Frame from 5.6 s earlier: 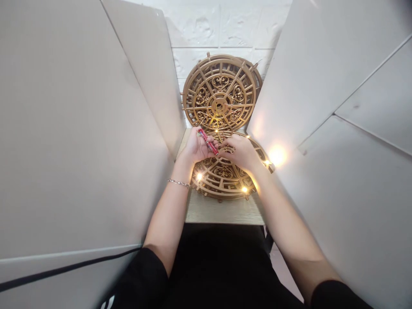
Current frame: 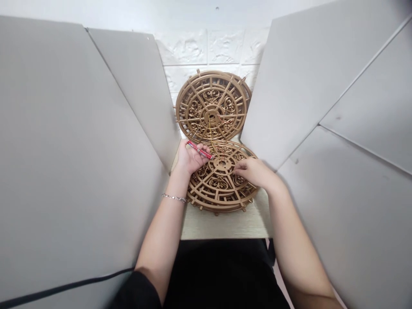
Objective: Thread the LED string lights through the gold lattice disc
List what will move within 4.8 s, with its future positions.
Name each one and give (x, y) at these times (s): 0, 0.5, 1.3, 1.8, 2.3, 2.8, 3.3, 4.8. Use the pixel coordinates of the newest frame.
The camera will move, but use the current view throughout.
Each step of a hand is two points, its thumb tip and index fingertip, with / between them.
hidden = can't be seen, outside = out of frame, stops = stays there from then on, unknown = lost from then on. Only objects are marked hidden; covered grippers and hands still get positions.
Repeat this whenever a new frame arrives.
thin gold LED string wire: (214, 140) (218, 143) (218, 145) (226, 143) (215, 147) stops
right hand: (235, 171)/(235, 174) (226, 149)/(226, 149) (227, 149)/(227, 153) (246, 133)/(243, 138) (217, 158)/(219, 161) (216, 159)/(216, 162) stops

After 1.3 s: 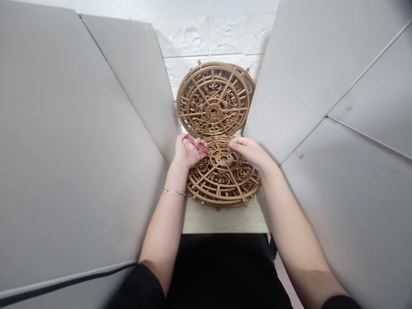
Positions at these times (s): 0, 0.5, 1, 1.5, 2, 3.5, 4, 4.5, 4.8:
left hand: (188, 134)/(193, 140) (192, 134)/(196, 141) (196, 137)/(199, 143) (196, 137)/(200, 143) (195, 136)/(201, 144) (194, 134)/(201, 143) (193, 136)/(195, 141) stops
right hand: (228, 144)/(228, 148) (247, 127)/(244, 132) (218, 153)/(220, 156) (217, 155)/(217, 158) (217, 156)/(216, 158) (216, 156)/(216, 156) (222, 148)/(223, 151) (214, 155)/(215, 156) (214, 155)/(215, 157)

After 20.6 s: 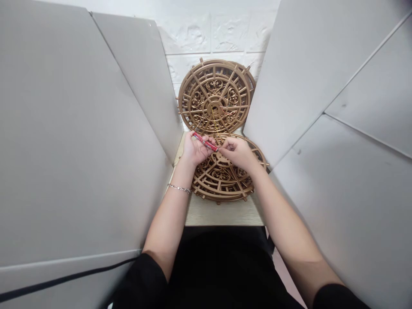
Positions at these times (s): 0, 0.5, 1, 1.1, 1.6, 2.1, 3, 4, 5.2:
right hand: (220, 150)/(225, 153) (219, 152)/(224, 155) (219, 156)/(223, 157) (220, 156)/(223, 157) (219, 151)/(224, 153) (219, 150)/(224, 153) (219, 154)/(223, 156) (220, 152)/(224, 154) (215, 157)/(215, 157)

